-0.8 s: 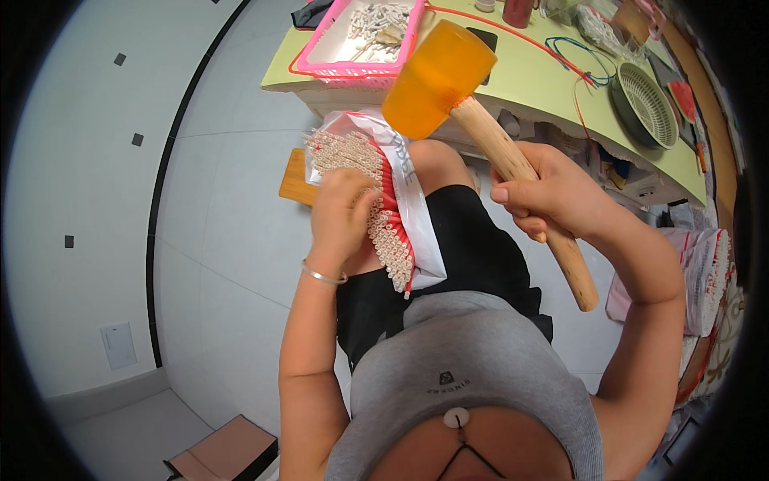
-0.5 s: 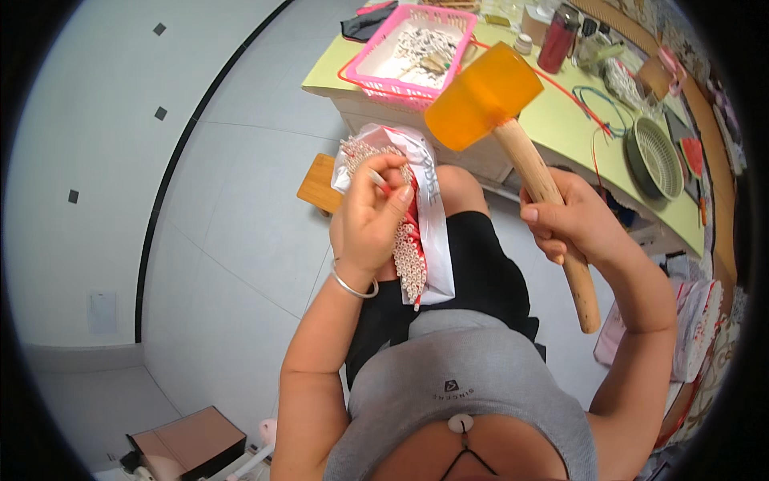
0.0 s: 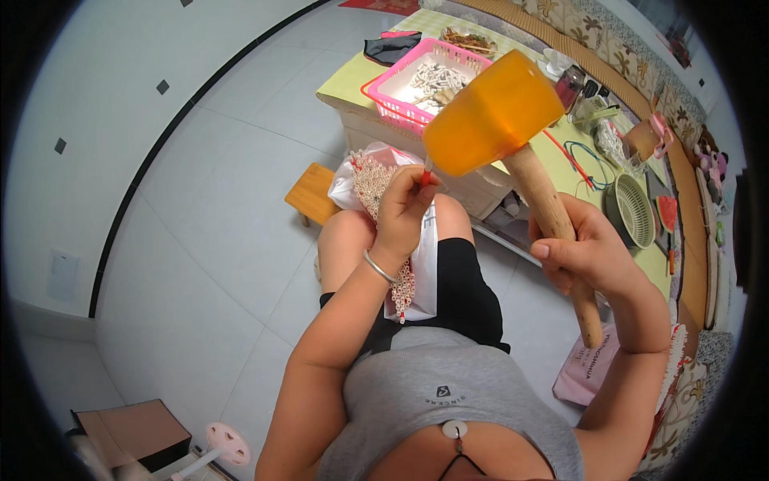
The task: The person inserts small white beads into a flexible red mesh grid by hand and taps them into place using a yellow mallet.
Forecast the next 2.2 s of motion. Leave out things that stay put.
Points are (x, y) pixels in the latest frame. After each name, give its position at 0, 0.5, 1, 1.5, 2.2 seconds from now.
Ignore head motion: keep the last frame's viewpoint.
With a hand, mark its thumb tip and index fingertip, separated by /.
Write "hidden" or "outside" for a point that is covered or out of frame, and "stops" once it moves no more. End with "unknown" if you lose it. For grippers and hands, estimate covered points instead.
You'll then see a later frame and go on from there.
yellow mallet with wooden handle: (524, 162) (505, 170) (501, 167) (491, 186) (579, 199)
small red tube with white insert: (428, 177) (434, 185) (436, 192) (434, 202) hidden
left hand: (434, 184)/(433, 180) (445, 187)/(432, 200) (441, 199)/(438, 205) (444, 196)/(437, 203) (438, 252)/(423, 181)
right hand: (533, 250)/(541, 237) (514, 245)/(525, 229) (512, 240)/(523, 226) (502, 258)/(513, 241) (567, 218)/(574, 220)

